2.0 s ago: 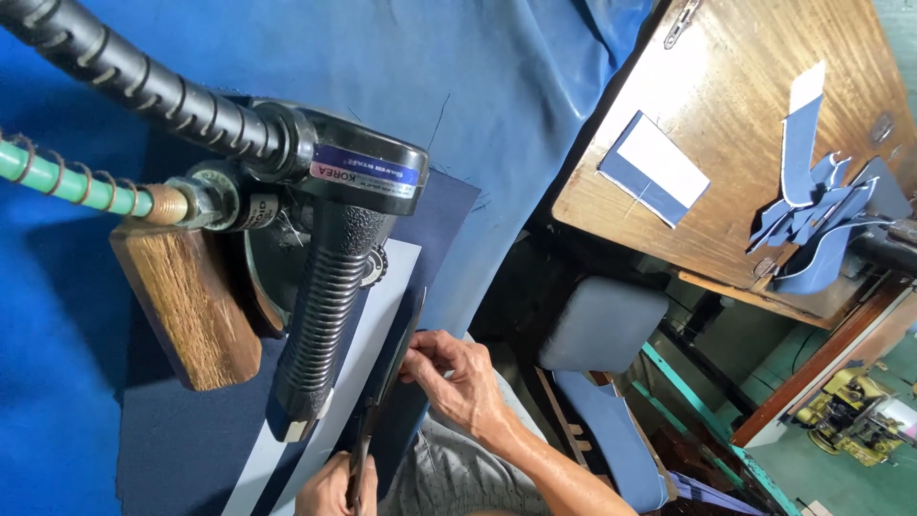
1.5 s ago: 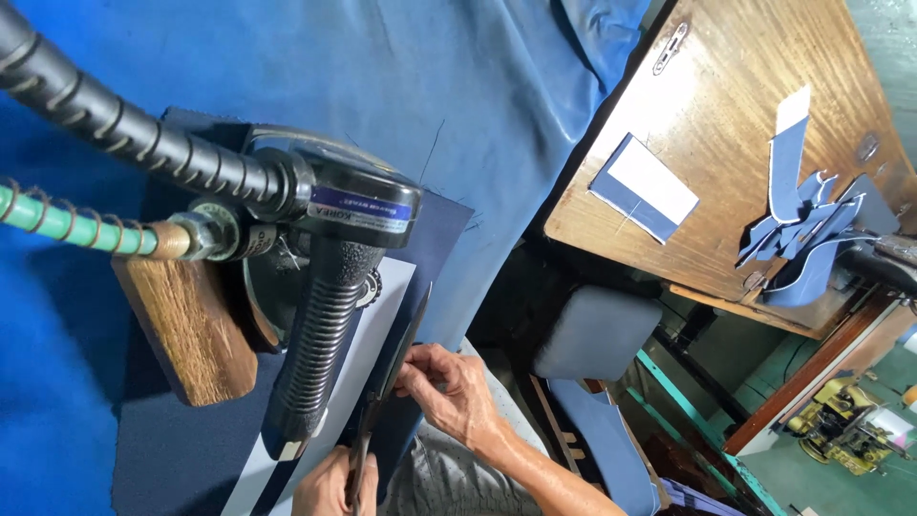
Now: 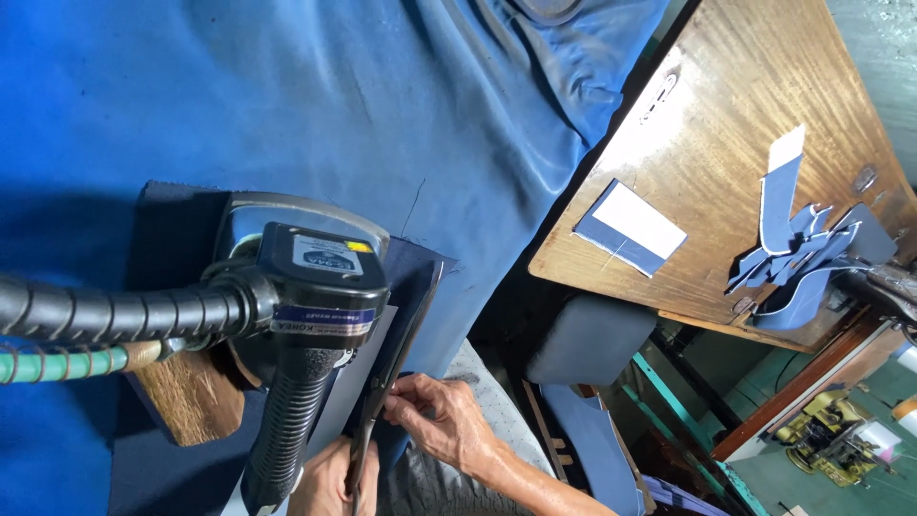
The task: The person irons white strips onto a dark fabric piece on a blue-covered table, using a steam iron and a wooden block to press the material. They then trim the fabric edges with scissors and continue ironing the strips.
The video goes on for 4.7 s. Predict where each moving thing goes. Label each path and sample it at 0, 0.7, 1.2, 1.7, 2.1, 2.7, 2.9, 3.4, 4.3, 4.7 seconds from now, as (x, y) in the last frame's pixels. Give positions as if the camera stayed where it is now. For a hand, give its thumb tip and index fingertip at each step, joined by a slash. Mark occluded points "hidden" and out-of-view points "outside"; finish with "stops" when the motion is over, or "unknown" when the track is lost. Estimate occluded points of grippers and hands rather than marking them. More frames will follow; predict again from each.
black steam iron: (304, 315) (304, 315) (304, 315) (304, 315) (304, 315) (295, 319) (285, 313) (638, 6) outside outside
wooden block: (186, 390) (186, 390) (186, 390) (186, 390) (186, 390) (186, 390) (186, 390) (195, 327) outside outside
large tailor's scissors: (384, 380) (402, 454) outside outside outside hidden hidden hidden hidden hidden
dark fabric offcut: (398, 423) (428, 340) outside (148, 503) outside hidden hidden hidden hidden hidden
left hand: (370, 441)/(366, 473) (355, 497)/(353, 507) unknown
right hand: (391, 401)/(388, 398) (426, 401)/(425, 402) outside outside outside (341, 380)/(311, 351) (330, 379)/(323, 343) (575, 111)/(670, 7) outside unknown

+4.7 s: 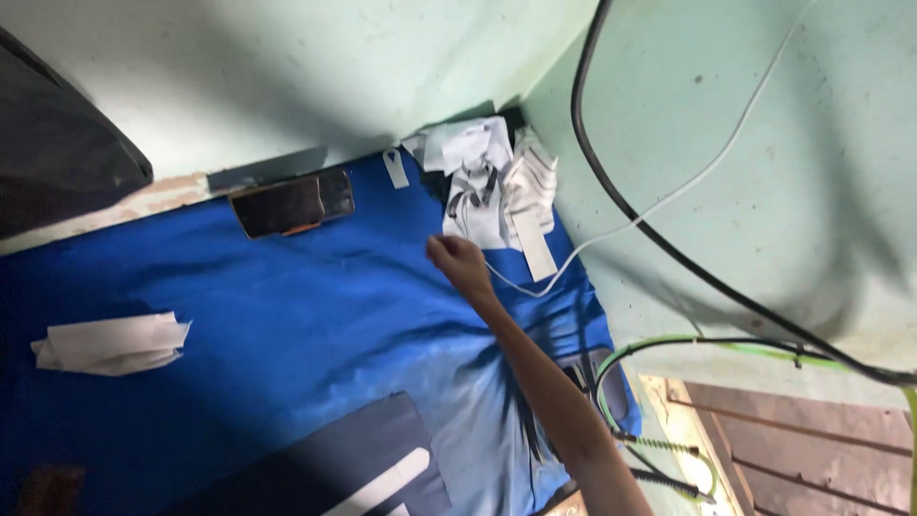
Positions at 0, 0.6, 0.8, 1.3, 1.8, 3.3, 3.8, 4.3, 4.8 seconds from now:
black steam iron: (566, 409) (566, 409) (566, 409) (566, 409) (566, 409) (568, 428) (553, 447) (493, 490) (474, 479)
small white rounded template: (396, 168) (407, 215) (391, 398) (409, 474) (413, 469) (414, 468) (416, 467) (416, 469) (404, 474)
right hand: (429, 239)/(431, 241) (397, 230)/(397, 235) (392, 401)/(391, 415) (437, 509)/(437, 495) (425, 504)/(426, 475) (560, 398)/(571, 418) (532, 434)/(552, 449) (476, 515)/(502, 502) (474, 512)/(483, 496)

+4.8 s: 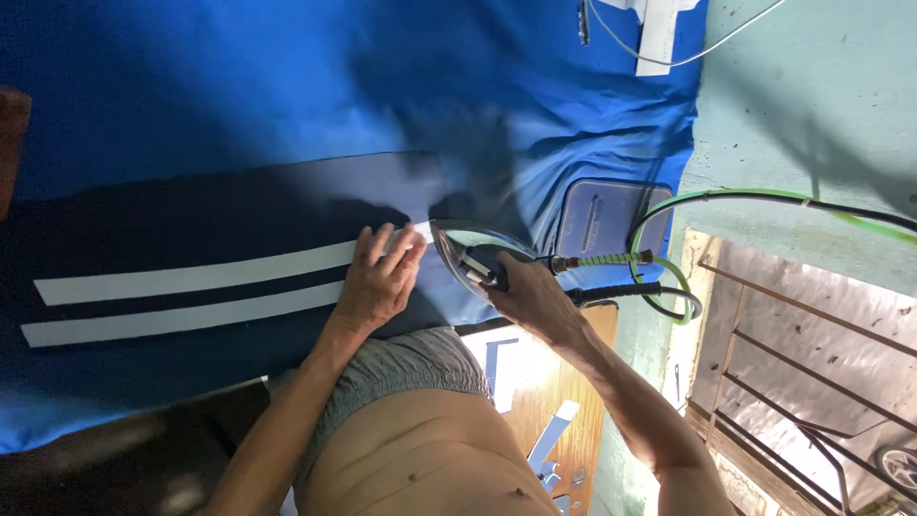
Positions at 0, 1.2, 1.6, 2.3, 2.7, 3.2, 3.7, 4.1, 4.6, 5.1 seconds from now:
black steam iron: (487, 261) (489, 260) (495, 267) (390, 208) (393, 235) (385, 239) (378, 242) (376, 238) (393, 241) (391, 235)
wooden block: (11, 149) (11, 149) (11, 149) (11, 149) (11, 149) (23, 128) stops
small white rounded template: (413, 235) (387, 243) (383, 244) hidden hidden hidden hidden hidden hidden hidden
left hand: (411, 264)/(424, 240) (373, 256)/(399, 244) (373, 256)/(398, 244) (297, 261)/(306, 234) (41, 145)/outside (65, 124)/outside (68, 132)/outside (68, 134)/outside (66, 132)/outside (69, 131)/outside
right hand: (479, 289)/(492, 279) (481, 281)/(489, 279) (474, 272)/(497, 276) (383, 243)/(401, 232) (390, 267)/(398, 256) (359, 297)/(366, 244) (464, 254)/(414, 252) (369, 288)/(398, 243) (399, 268)/(410, 262) (390, 261)/(406, 255)

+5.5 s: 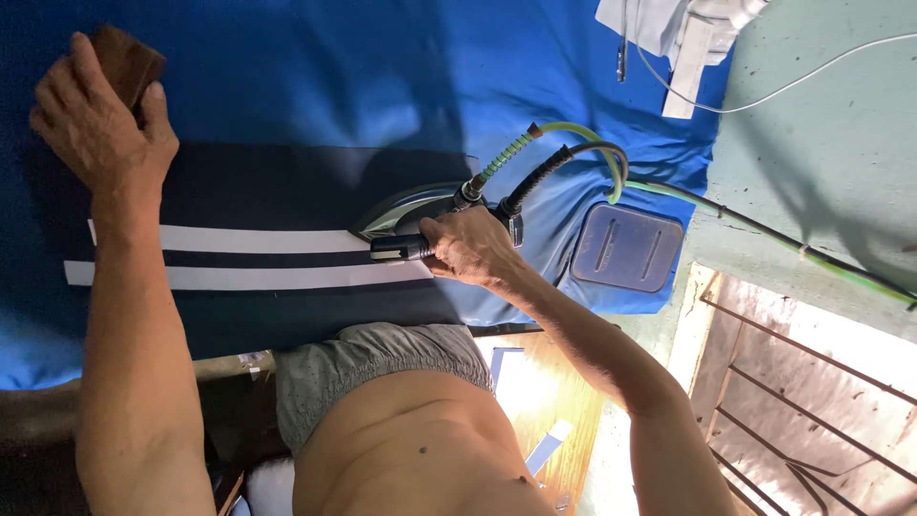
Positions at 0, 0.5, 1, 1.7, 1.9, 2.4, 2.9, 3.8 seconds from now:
black steam iron: (427, 222) (429, 221) (428, 221) (428, 221) (428, 220) (427, 221) (427, 219) (602, 269)
wooden block: (122, 72) (122, 72) (121, 73) (120, 72) (119, 72) (113, 71) (115, 70) (443, 222)
left hand: (157, 86)/(81, 40) (156, 85)/(80, 41) (156, 86)/(81, 41) (155, 83)/(78, 40) (155, 86)/(76, 40) (155, 84)/(73, 40) (155, 82)/(74, 37) (441, 242)/(454, 205)
right hand: (424, 245)/(440, 241) (429, 243)/(441, 240) (426, 241)/(440, 240) (429, 244)/(440, 240) (428, 243)/(441, 240) (426, 245)/(440, 240) (428, 242)/(440, 240) (598, 256)/(597, 277)

